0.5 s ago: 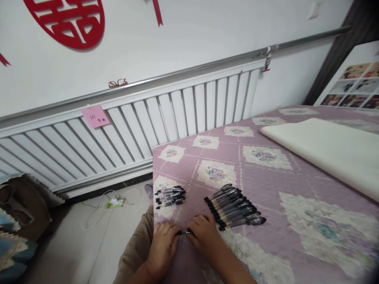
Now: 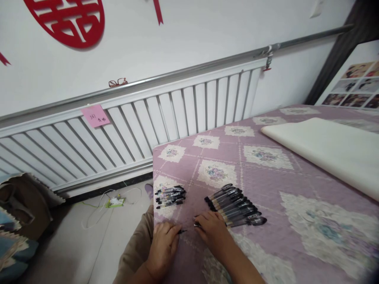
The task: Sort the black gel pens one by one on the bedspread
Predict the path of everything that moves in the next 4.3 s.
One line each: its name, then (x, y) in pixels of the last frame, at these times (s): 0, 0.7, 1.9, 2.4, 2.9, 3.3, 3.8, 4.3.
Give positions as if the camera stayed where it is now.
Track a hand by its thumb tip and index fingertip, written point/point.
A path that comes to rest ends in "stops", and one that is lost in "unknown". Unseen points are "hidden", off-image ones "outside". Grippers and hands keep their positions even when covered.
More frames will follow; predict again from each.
black gel pen: (177, 233) (177, 233) (172, 220) (170, 210) stops
black gel pen: (245, 222) (245, 222) (245, 222) (245, 222) (245, 222) (245, 222) (243, 226) (220, 235)
clear pen cap with black clip: (197, 226) (198, 217) (189, 213) (192, 210) (188, 211) stops
left hand: (176, 235)/(183, 227) (177, 235)/(184, 230) (178, 220)/(183, 215) (177, 209)/(181, 206) (175, 206)/(178, 203) (183, 213)/(185, 209) (182, 210)/(182, 207) (180, 227)/(182, 219)
right hand: (198, 226)/(195, 225) (203, 216)/(201, 217) (196, 215)/(191, 214) (199, 214)/(195, 214) (194, 213)/(190, 215) (206, 208)/(201, 203) (247, 229)/(242, 224) (225, 237)/(223, 237)

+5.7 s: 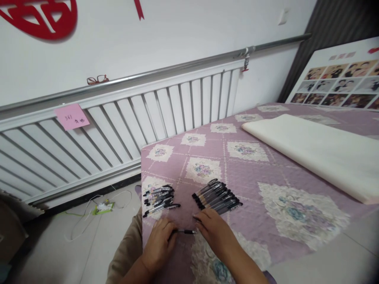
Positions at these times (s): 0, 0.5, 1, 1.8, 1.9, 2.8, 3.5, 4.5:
black gel pen: (180, 231) (178, 233) (177, 234) (176, 233) (176, 233) (176, 232) (172, 228) (163, 217)
left hand: (174, 233)/(179, 232) (177, 236)/(181, 230) (177, 235)/(180, 232) (175, 233)/(179, 233) (175, 233)/(179, 232) (175, 233)/(179, 232) (175, 229)/(178, 227) (165, 217)/(169, 210)
right hand: (197, 222)/(194, 220) (189, 235)/(190, 234) (187, 234)/(188, 235) (187, 234)/(186, 233) (185, 237)/(184, 229) (186, 235)/(186, 227) (201, 218)/(202, 220) (194, 220)/(192, 221)

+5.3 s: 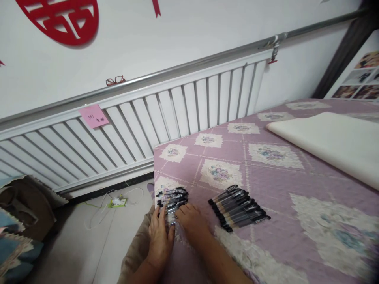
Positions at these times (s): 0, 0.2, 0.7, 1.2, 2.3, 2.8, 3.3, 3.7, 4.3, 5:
black gel pen: (249, 222) (249, 222) (249, 222) (249, 222) (249, 222) (249, 225) (245, 242) (236, 245) (219, 243) (198, 241)
clear pen cap with black clip: (196, 220) (193, 217) (187, 212) (188, 215) (188, 215) (188, 215) (188, 215) (188, 215) (188, 215) hidden
clear pen cap with black clip: hidden hidden hidden hidden hidden hidden (271, 244) (272, 251) (269, 253) (211, 222)
left hand: (169, 225)/(164, 207) (169, 224)/(163, 207) (169, 220)/(164, 203) (166, 218)/(162, 203) (174, 226)/(175, 212) (177, 227)/(182, 225) (175, 223)/(178, 219) (176, 224)/(180, 221) (181, 228)/(185, 225) (191, 241)/(196, 241)
right hand: (177, 217)/(177, 218) (181, 214)/(179, 212) (187, 224)/(186, 224) (174, 233)/(174, 235) (239, 232)/(237, 230) (241, 231)/(238, 229) (228, 239)/(224, 240) (222, 238)/(218, 233) (269, 254)/(262, 248) (212, 226)/(207, 220)

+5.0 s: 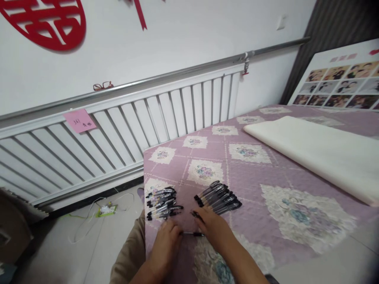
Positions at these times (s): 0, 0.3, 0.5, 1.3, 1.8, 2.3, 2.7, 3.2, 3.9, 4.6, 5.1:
black gel pen: (185, 234) (173, 224) (171, 221) (169, 220) (171, 221) (170, 221) (168, 220) (169, 227) stops
clear pen cap with black clip: (196, 215) (183, 217) (178, 212) hidden hidden hidden hidden hidden hidden hidden hidden
left hand: (179, 234)/(183, 234) (167, 226)/(173, 224) (167, 223)/(172, 221) (167, 221)/(172, 219) (169, 223)/(174, 220) (168, 223)/(172, 221) (165, 224)/(169, 222) (174, 229)/(175, 227) (173, 229)/(175, 228) stops
right hand: (197, 218)/(193, 213) (188, 218)/(184, 218) (185, 213)/(180, 213) (180, 212)/(178, 213) (178, 212)/(175, 214) (181, 209)/(177, 210) (181, 212)/(179, 212) (178, 224)/(177, 220) (178, 221)/(184, 234) (177, 223)/(179, 216) (175, 220)/(180, 230)

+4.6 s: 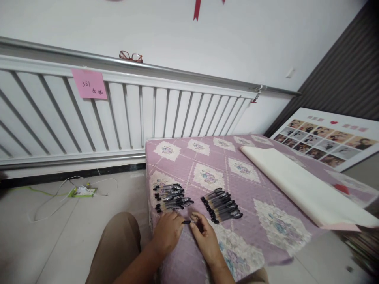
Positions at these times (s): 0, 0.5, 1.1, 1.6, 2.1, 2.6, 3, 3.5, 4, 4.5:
black gel pen: (181, 222) (182, 223) (182, 222) (182, 222) (182, 222) (180, 220) (178, 219) (174, 215) (173, 206) (171, 206)
left hand: (183, 224)/(185, 223) (183, 224)/(184, 224) (182, 223)/(184, 223) (183, 223)/(184, 224) (183, 224)/(184, 224) (180, 222)/(182, 221) (180, 222)/(182, 220) (175, 216)/(180, 214) (173, 207)/(176, 209) (175, 211)/(176, 212)
right hand: (192, 221)/(192, 214) (192, 219)/(192, 227) (191, 217)/(194, 229) (192, 223)/(190, 220) (192, 218)/(194, 227) (202, 217)/(202, 215) (203, 216)/(203, 213) (196, 216)/(192, 213) (191, 209)/(187, 205) (217, 225)/(215, 218)

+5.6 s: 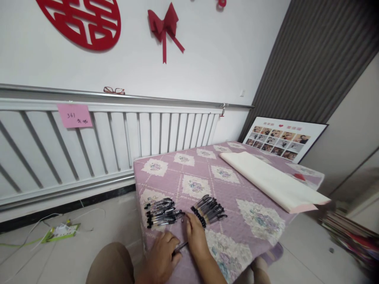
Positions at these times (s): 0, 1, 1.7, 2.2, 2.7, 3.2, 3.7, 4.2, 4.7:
black gel pen: (184, 245) (183, 244) (183, 245) (189, 239) (180, 234) (167, 229) (163, 228) (176, 232) (178, 233)
left hand: (177, 253)/(180, 246) (155, 233)/(159, 229) (160, 226)/(163, 220) (178, 242)/(183, 244) (169, 239)/(173, 237) (159, 238)/(162, 226) (160, 236)/(164, 226) (171, 238)/(178, 230) (178, 234)/(182, 231)
right hand: (188, 221)/(184, 214) (191, 234)/(188, 229) (195, 232)/(190, 227) (205, 230)/(201, 225) (193, 232)/(192, 221) (187, 230)/(185, 223) (178, 220)/(176, 218) (187, 224)/(185, 229) (187, 225)/(187, 234)

